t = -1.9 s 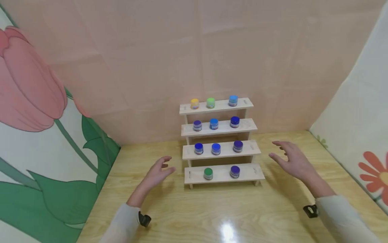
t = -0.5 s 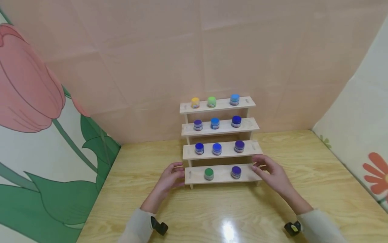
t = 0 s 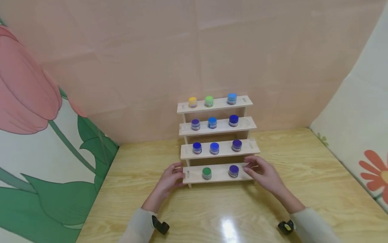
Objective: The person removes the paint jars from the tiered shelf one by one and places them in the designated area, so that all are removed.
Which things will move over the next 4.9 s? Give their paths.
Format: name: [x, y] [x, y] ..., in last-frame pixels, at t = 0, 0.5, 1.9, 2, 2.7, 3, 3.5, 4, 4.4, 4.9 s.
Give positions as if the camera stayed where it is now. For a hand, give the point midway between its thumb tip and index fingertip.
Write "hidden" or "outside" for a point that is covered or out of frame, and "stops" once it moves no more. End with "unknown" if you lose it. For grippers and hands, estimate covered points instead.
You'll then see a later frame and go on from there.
purple-lidded paint jar: [233, 171] [233, 171] [234, 171] [234, 171] [248, 169] [258, 167] [268, 163] [272, 156] stops
right hand: [252, 164] [246, 167] [240, 171] [240, 171] [254, 170] [263, 167] [274, 163] [279, 154] stops

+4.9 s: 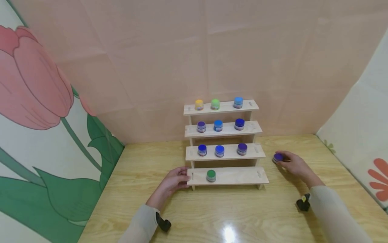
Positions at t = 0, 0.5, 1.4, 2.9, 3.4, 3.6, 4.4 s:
right hand: [283, 157] [288, 154] [267, 169] [230, 173] [224, 174] [222, 174] [216, 175]

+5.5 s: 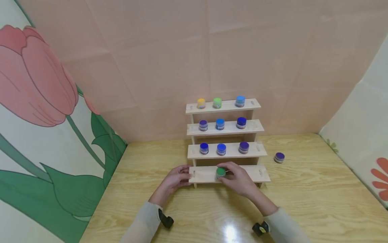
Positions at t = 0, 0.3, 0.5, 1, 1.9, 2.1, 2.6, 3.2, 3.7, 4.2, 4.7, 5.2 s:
dark green-lidded paint jar: [221, 173] [228, 175] [235, 175] [263, 174] [292, 161] [292, 158] stops
right hand: [226, 173] [234, 174] [240, 175] [268, 173] [299, 159] [299, 156] [297, 155] [298, 147] [276, 143] [257, 144] [251, 144] [250, 145]

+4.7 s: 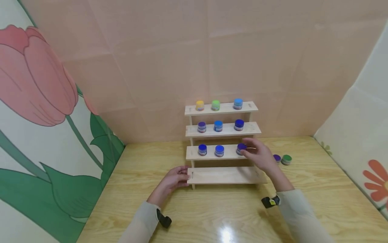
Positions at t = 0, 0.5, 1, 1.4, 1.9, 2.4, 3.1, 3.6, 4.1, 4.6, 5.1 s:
dark purple-lidded paint jar: [241, 149] [241, 149] [243, 148] [253, 149] [270, 152] [290, 153] [297, 154] [298, 158] stops
right hand: [249, 145] [247, 147] [248, 147] [258, 148] [275, 150] [295, 151] [302, 151] [303, 156] [303, 157] [299, 146] [271, 143]

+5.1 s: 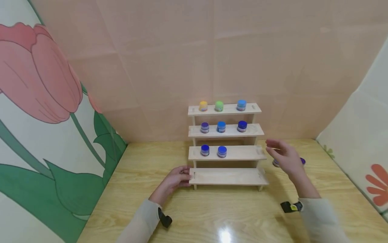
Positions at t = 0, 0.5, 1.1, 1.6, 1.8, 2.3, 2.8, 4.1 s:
bright blue-lidded paint jar: [222, 152] [222, 152] [222, 152] [222, 152] [222, 152] [222, 151] [222, 151] [247, 153]
right hand: [274, 145] [254, 144] [241, 145] [233, 146] [232, 147] [229, 149] [227, 150] [252, 152]

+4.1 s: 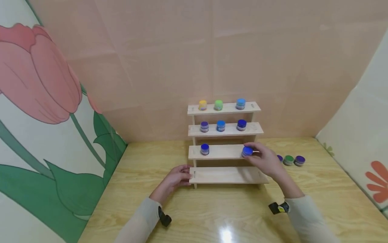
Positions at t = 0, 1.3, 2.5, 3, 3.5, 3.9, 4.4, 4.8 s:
bright blue-lidded paint jar: [247, 152] [280, 161] [282, 171] stops
right hand: [252, 151] [284, 159] [287, 170] [288, 165] [267, 150] [244, 146] [225, 146] [217, 145]

